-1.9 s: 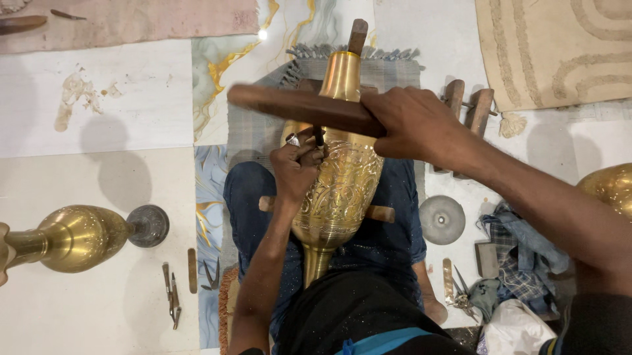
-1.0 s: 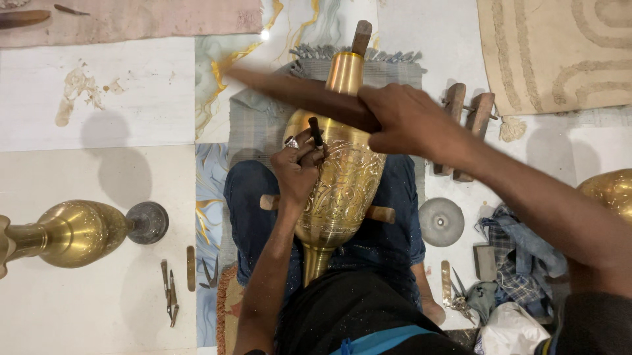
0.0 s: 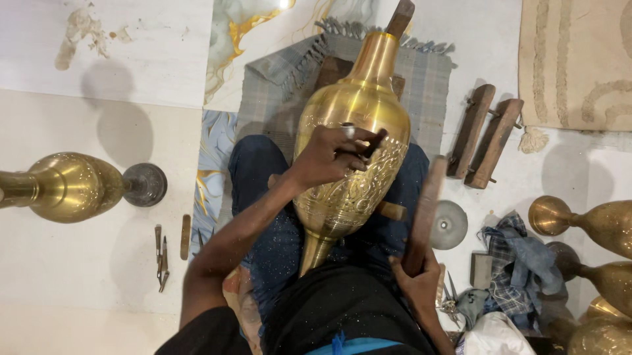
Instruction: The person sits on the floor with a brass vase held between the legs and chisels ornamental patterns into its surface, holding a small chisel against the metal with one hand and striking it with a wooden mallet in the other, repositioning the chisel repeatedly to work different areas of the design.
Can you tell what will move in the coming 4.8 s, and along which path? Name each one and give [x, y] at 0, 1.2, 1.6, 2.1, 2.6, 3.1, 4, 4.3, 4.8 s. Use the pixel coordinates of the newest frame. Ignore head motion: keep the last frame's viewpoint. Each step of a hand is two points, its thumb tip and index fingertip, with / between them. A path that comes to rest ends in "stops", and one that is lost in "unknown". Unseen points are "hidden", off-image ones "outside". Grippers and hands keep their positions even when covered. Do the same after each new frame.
wooden mallet stick: [425, 217] [423, 203] [488, 234] [465, 208] [454, 190] [424, 170] [399, 148] [404, 139] [424, 119]
small dark chisel: [373, 146] [384, 187] [383, 185] [384, 179] [384, 174] [381, 170] [373, 161] [376, 157] [375, 152]
left hand: [354, 160]/[374, 142] [362, 173]/[383, 181] [362, 174]/[380, 178] [358, 172]/[386, 176] [358, 171]/[379, 169] [356, 169]/[364, 165] [355, 167]/[372, 158] [354, 162]/[378, 149] [345, 161]/[376, 144]
right hand: [393, 258]/[407, 241] [392, 240]/[405, 232] [401, 233]/[413, 234] [408, 229]/[417, 226] [409, 222]/[422, 221] [412, 222]/[423, 215] [421, 216]/[426, 202] [423, 205]/[432, 189] [426, 190]/[443, 177]

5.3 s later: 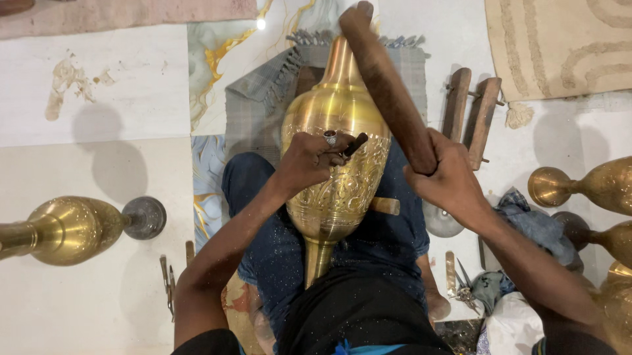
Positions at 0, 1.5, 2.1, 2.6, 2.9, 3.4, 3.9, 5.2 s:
wooden mallet stick: [389, 93] [378, 87] [376, 101] [370, 128] [386, 116] [371, 129] [401, 104] [391, 131]
left hand: [330, 162]/[349, 141] [328, 157]/[342, 139] [329, 155]/[342, 140] [330, 159]/[348, 140] [328, 153]/[350, 139] [321, 152]/[346, 139] [325, 156]/[346, 138] [332, 156]/[349, 149]
right hand: [411, 169]/[420, 153] [410, 163]/[425, 150] [412, 169]/[421, 155] [417, 185]/[416, 168] [414, 182]/[418, 164] [412, 187]/[416, 170] [405, 178]/[412, 163] [415, 189]/[416, 169]

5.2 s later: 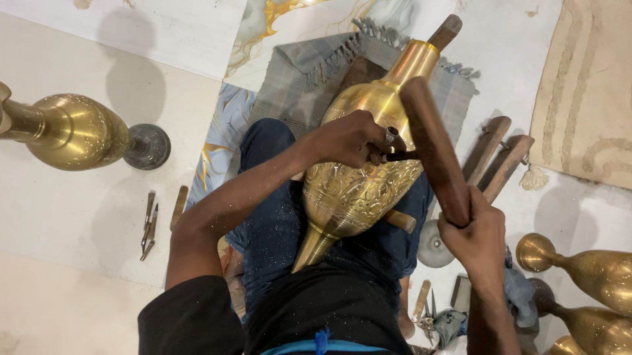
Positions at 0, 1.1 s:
wooden mallet stick: [436, 153] [501, 188]
right hand: [438, 215]/[447, 198] [435, 222]/[445, 221]

